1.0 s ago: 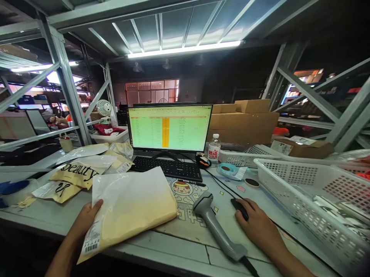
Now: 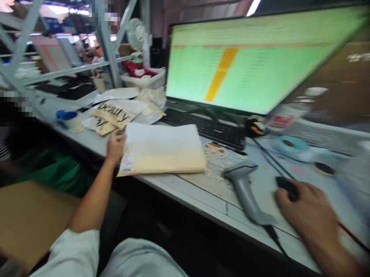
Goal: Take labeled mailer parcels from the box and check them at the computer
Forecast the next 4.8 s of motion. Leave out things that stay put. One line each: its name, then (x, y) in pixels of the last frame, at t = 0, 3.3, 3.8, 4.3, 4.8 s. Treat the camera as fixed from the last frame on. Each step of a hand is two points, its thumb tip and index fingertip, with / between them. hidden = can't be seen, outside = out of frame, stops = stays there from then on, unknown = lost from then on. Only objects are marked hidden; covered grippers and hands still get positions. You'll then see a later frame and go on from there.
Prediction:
white and yellow beauty mailer parcel: (117, 112) (118, 106) (175, 119) (189, 98) (174, 164)
left hand: (127, 133)/(125, 130) (113, 103)/(114, 101) (116, 101)/(118, 103) (176, 137)/(194, 116) (178, 192)/(188, 189)

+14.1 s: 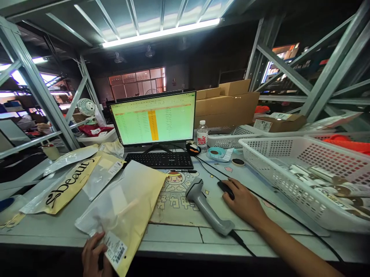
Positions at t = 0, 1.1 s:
white and yellow beauty mailer parcel: (124, 209) (132, 209)
left hand: (106, 249)/(107, 250) (127, 256)/(131, 257)

